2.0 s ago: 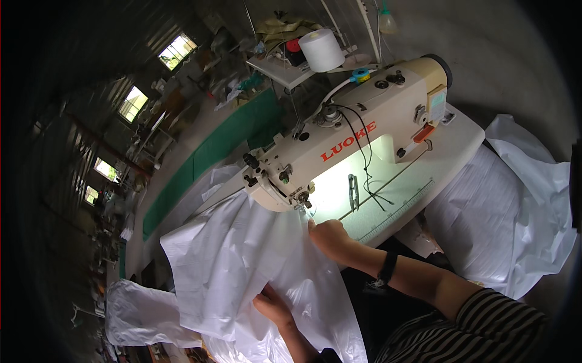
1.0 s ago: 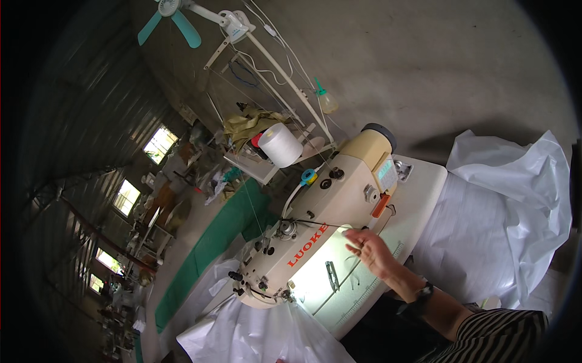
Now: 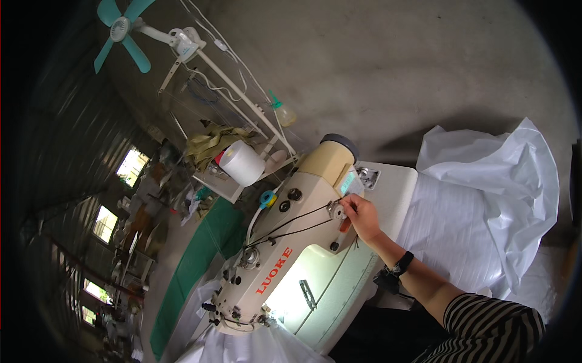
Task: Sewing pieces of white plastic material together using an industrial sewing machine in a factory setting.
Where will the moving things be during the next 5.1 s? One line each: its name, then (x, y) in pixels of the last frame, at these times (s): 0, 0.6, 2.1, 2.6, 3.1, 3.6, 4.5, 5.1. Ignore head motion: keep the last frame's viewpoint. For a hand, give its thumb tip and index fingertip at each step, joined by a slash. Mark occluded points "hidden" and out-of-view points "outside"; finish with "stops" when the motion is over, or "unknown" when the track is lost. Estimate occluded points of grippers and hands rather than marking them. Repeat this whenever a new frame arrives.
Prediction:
white plastic sheet: (255, 348) outside outside outside outside outside stops
left hand: outside outside outside outside outside outside outside/(329, 357) (295, 337)/(283, 324)
right hand: (342, 207)/(343, 207) (353, 209)/(348, 191) outside outside outside (345, 361)/(346, 361) (344, 359)/(340, 339) (329, 349)/(319, 337)

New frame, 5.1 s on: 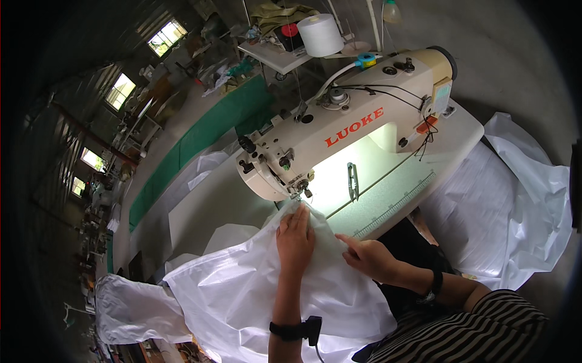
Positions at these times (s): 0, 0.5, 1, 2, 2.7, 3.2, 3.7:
white plastic sheet: (268, 290) (269, 287) (264, 289) (259, 273) (271, 286) (270, 286) (267, 292)
left hand: (309, 230)/(304, 209) (308, 226)/(307, 212) (308, 227)/(304, 211) (302, 244)/(307, 235) (314, 347)/(309, 334) (320, 341)/(311, 328) (297, 362)/(296, 355)
right hand: (347, 257)/(341, 238) (340, 241)/(342, 232) (328, 236)/(321, 226) (317, 228)/(311, 215) (352, 333)/(341, 327) (346, 327)/(335, 315) (354, 324)/(354, 322)

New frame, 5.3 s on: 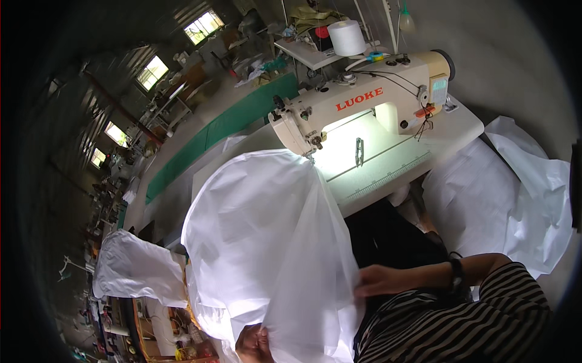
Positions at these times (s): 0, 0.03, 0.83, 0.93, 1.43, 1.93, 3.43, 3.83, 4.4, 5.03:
white plastic sheet: (271, 250) (272, 251) (280, 256) (280, 258) (288, 269) (284, 263) (262, 216) (268, 228) (280, 219) (281, 220)
left hand: (265, 327)/(266, 322) (270, 328)/(271, 323) (298, 333)/(300, 326) (308, 333)/(309, 326) (361, 330)/(363, 325) (362, 318)/(364, 315) (329, 210)/(330, 206) (316, 263)/(303, 240) (303, 257)/(297, 249) (299, 268)/(291, 264)
right hand: (357, 292)/(351, 292) (363, 289)/(352, 291) (352, 303)/(347, 303) (361, 300)/(352, 303) (393, 346)/(390, 338) (388, 263)/(380, 260) (325, 195)/(322, 180) (345, 265)/(352, 262) (359, 256)/(354, 242) (349, 243)/(347, 236)

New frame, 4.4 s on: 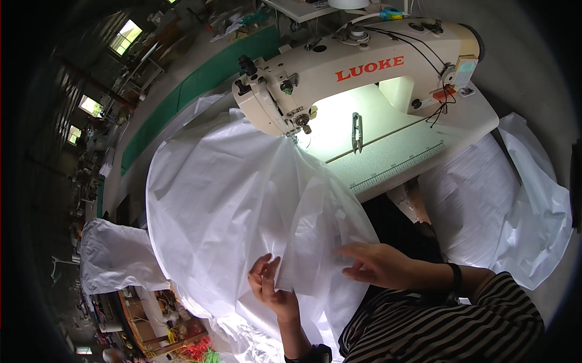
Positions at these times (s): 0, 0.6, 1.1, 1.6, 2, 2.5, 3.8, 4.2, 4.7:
white plastic sheet: (255, 222) (256, 223) (258, 227) (260, 231) (256, 234) (253, 239) (237, 221) (243, 223) (231, 223)
left hand: (285, 267)/(277, 260) (281, 286)/(272, 281) (316, 293)/(311, 287) (345, 311)/(330, 284) (290, 294)/(292, 293) (311, 301)/(311, 296) (367, 268)/(362, 269) (374, 276)/(379, 267) (315, 274)/(308, 264)
right hand: (352, 270)/(346, 252) (340, 249)/(335, 236) (350, 288)/(347, 286) (345, 314)/(346, 306) (357, 281)/(364, 271) (364, 321)/(367, 313) (326, 196)/(318, 174) (352, 245)/(339, 219) (311, 193)/(308, 174)

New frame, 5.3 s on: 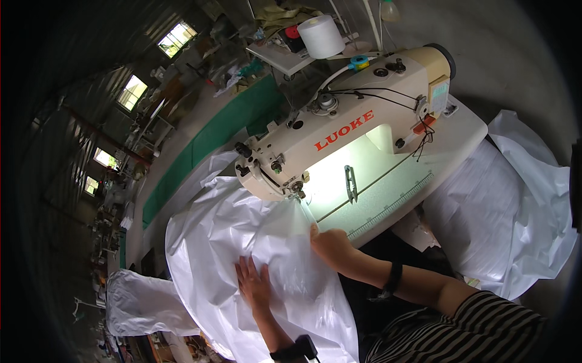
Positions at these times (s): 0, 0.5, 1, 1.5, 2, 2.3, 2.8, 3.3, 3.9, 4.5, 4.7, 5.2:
white plastic sheet: (259, 272) (252, 274) (247, 277) (253, 272) (252, 274) (246, 271) (219, 219) (237, 262) (256, 266) (244, 264) stops
left hand: (266, 267)/(250, 257) (259, 241)/(249, 228) (333, 272)/(321, 252) (275, 326)/(271, 324) (338, 314)/(324, 306) (306, 332)/(297, 322) (295, 336)/(281, 317) (343, 338)/(338, 325) (272, 301)/(253, 289) (354, 311)/(358, 298) (248, 307)/(235, 283) (191, 332)/(188, 325)
right hand: (324, 241)/(314, 223) (317, 226)/(310, 211) (320, 228)/(312, 211) (321, 229)/(315, 213) (326, 236)/(323, 229) (332, 283)/(328, 277) (282, 293)/(280, 285) (383, 310)/(382, 288) (372, 294)/(366, 293) (354, 274)/(358, 269) (356, 276)/(359, 272) (358, 278)/(360, 274)

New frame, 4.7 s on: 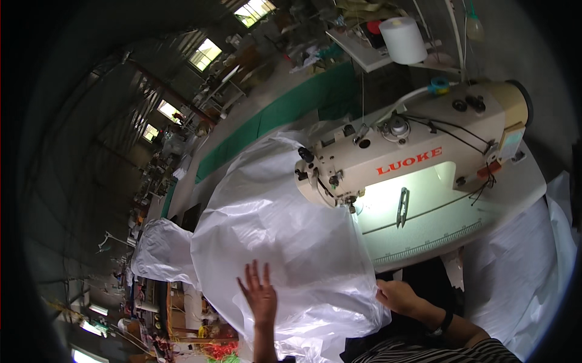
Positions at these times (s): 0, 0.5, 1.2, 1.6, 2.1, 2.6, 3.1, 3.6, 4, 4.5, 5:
white plastic sheet: (282, 250) (283, 251) (292, 272) (289, 269) (288, 266) (286, 265) (283, 265) (280, 261) (285, 263) (288, 266) (286, 268)
left hand: (271, 289)/(267, 266) (211, 298)/(211, 292) (338, 277)/(335, 262) (353, 251)/(353, 235) (364, 250)/(361, 231) (357, 236)/(357, 220) (355, 235)/(355, 221) (346, 237)/(353, 223) (378, 288)/(367, 270) (375, 293)/(370, 280) (367, 297)/(368, 287)
right hand: (378, 293)/(382, 290) (378, 296)/(382, 293) (384, 315)/(389, 313) (385, 313)/(390, 314) (389, 281)/(394, 271) (374, 250)/(377, 244) (368, 242)/(366, 232) (362, 244)/(366, 234) (375, 298)/(375, 300) (379, 307)/(385, 311) (372, 315)/(377, 315)

